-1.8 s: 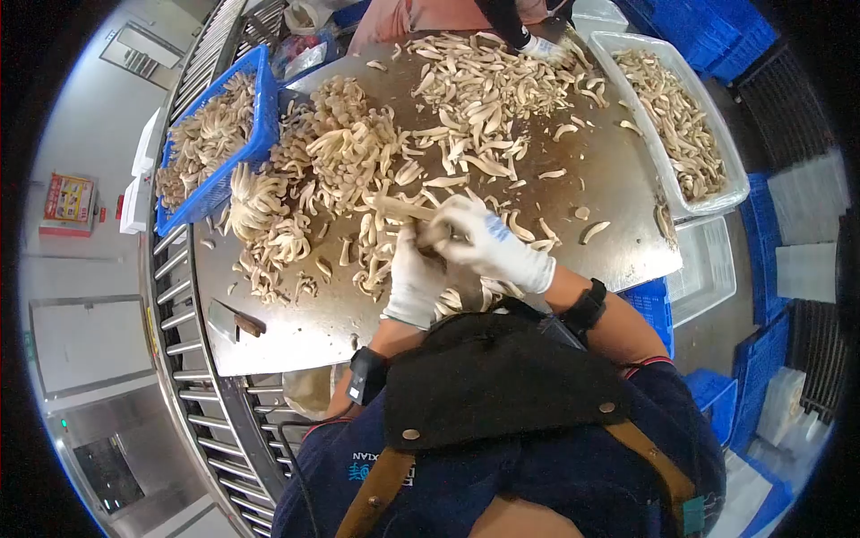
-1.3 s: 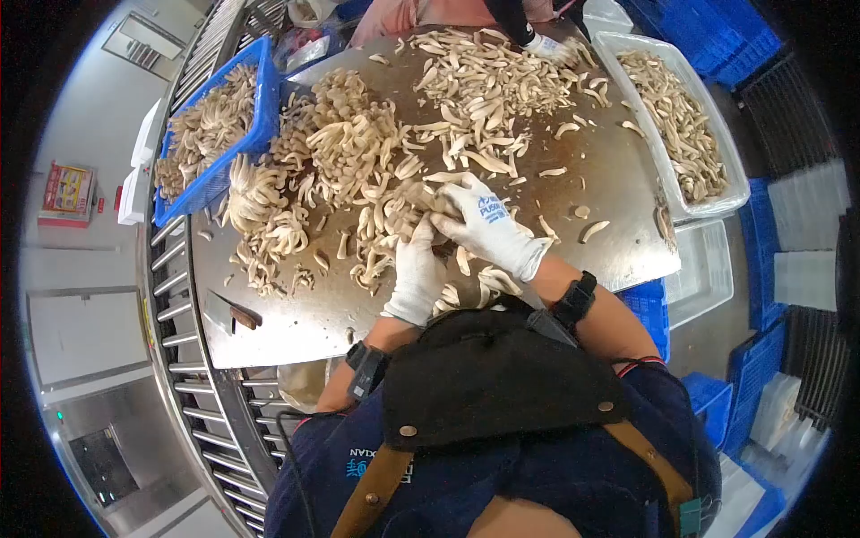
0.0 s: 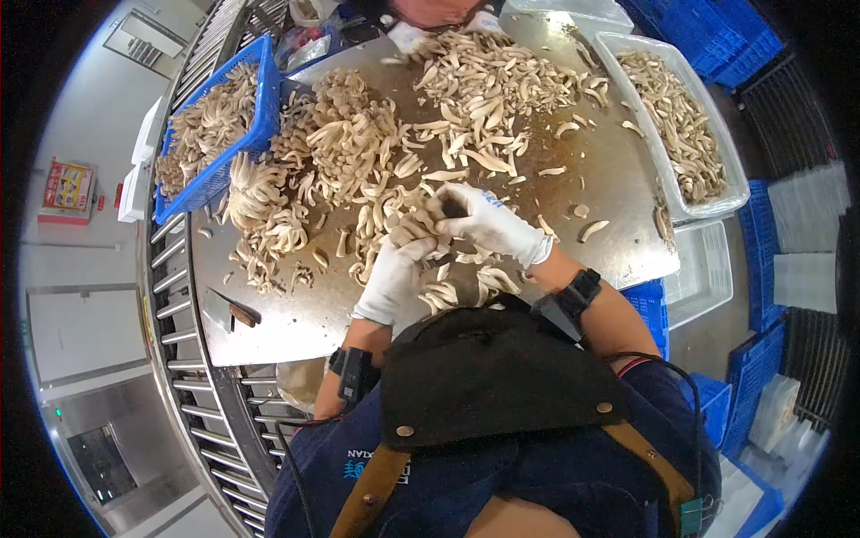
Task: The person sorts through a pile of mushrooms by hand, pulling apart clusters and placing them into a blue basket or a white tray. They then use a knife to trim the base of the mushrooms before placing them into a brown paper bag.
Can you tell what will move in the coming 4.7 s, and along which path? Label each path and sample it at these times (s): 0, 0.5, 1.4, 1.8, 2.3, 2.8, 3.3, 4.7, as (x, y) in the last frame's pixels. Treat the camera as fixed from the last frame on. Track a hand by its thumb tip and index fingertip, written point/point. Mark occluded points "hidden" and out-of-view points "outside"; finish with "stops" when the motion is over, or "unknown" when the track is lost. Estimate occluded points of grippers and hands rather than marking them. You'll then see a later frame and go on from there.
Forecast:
beige mushroom cluster: (419, 225) (405, 226) (427, 221) (429, 224) (432, 233) (426, 203) (457, 239) hidden
left hand: (432, 243)/(437, 232) (413, 238)/(424, 220) (447, 242)/(444, 222) (441, 232)/(440, 219) (449, 251)/(450, 212) (419, 199)/(421, 192) (448, 248)/(469, 263) (422, 255)/(417, 243)
right hand: (443, 226)/(434, 206) (447, 207)/(445, 195) (441, 224)/(441, 202) (449, 216)/(443, 202) (436, 237)/(428, 218) (453, 193)/(454, 183) (472, 256)/(469, 230) (462, 235)/(454, 212)

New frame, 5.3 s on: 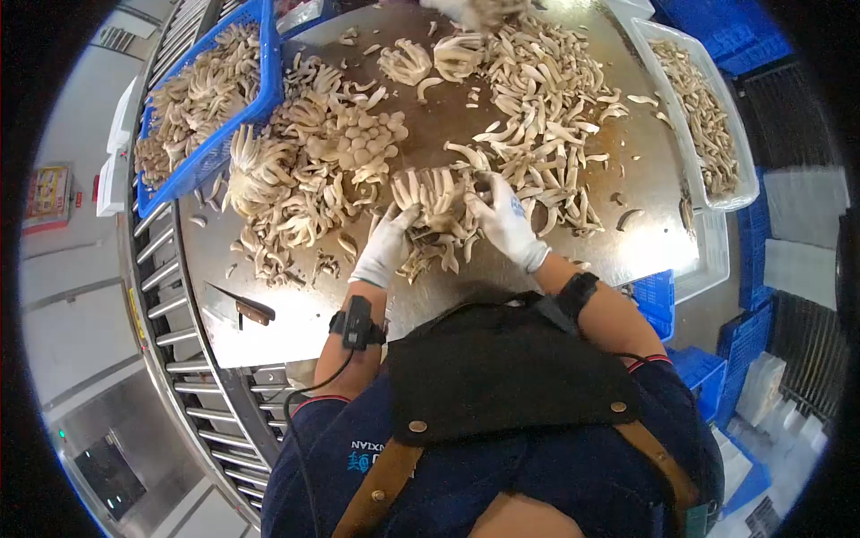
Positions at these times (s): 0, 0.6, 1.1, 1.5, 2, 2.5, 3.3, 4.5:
cleaver with wooden handle: (232, 308) (232, 308) (221, 314) (277, 259) (375, 323) (364, 326) (379, 320) (379, 230)
small fan-shaped mushroom cluster: (433, 198) (299, 326) (299, 326) (310, 340) (339, 311) (335, 314) (361, 296) hidden
left hand: (411, 204)/(415, 193) (307, 294)/(297, 291) (257, 319)/(271, 320) (349, 324)/(327, 299) (344, 288)/(342, 271) (344, 296)/(336, 275) (372, 292)/(362, 262) (382, 333)/(374, 307)
right hand: (465, 205)/(472, 184) (460, 208)/(443, 185) (311, 293)/(315, 261) (314, 299)/(314, 273) (420, 326)/(408, 315) (406, 326)/(394, 321) (416, 321)/(400, 315) (421, 260)/(413, 241)

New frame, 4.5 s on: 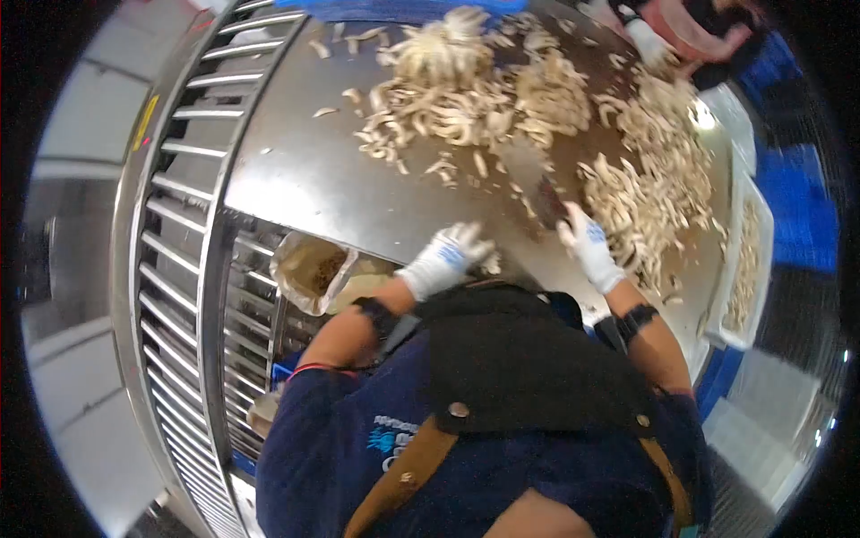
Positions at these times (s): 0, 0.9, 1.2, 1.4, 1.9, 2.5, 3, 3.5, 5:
cleaver with wooden handle: (532, 178) (367, 191) stops
small fan-shaped mushroom cluster: hidden (533, 166) (544, 189) (563, 183) (552, 178) (564, 185) (569, 188) (566, 189) hidden
left hand: (473, 264)/(490, 236) (396, 210)/(381, 191) (542, 172)/(527, 150) (574, 184)/(572, 181) (556, 186)/(559, 176) (556, 179)/(565, 173) (559, 205)/(565, 188) (561, 198)/(563, 193) (463, 144)/(449, 118)
right hand: (562, 224)/(563, 206) (489, 202)/(481, 189) (553, 224)/(548, 211) (560, 200)/(572, 175) (583, 191)/(586, 181) (588, 194)/(582, 184) (575, 192)/(572, 183) (569, 193)/(566, 186) (608, 175)/(615, 167)

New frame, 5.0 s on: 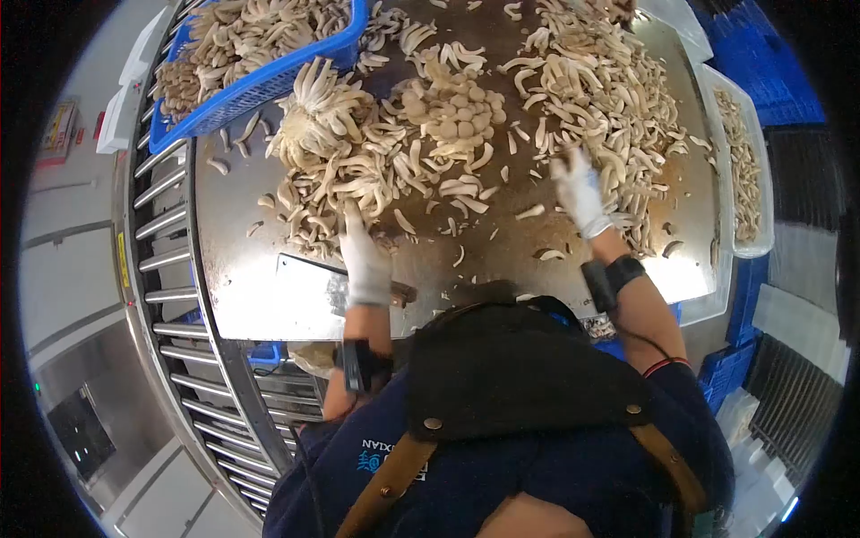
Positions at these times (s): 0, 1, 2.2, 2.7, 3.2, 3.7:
long-stemmed mushroom cluster: (363, 182) (465, 216) (454, 245) (455, 232) (480, 229) (485, 243)
left hand: (376, 219)/(353, 196) (459, 227)/(471, 209) (457, 263)/(465, 240) (479, 249)/(477, 250) (485, 244)/(490, 235) (499, 258)/(508, 244)
right hand: (548, 168)/(554, 149) (513, 208)/(509, 196) (510, 245)/(501, 226) (502, 237)/(503, 201) (501, 227)/(515, 171) (538, 196)/(546, 154)

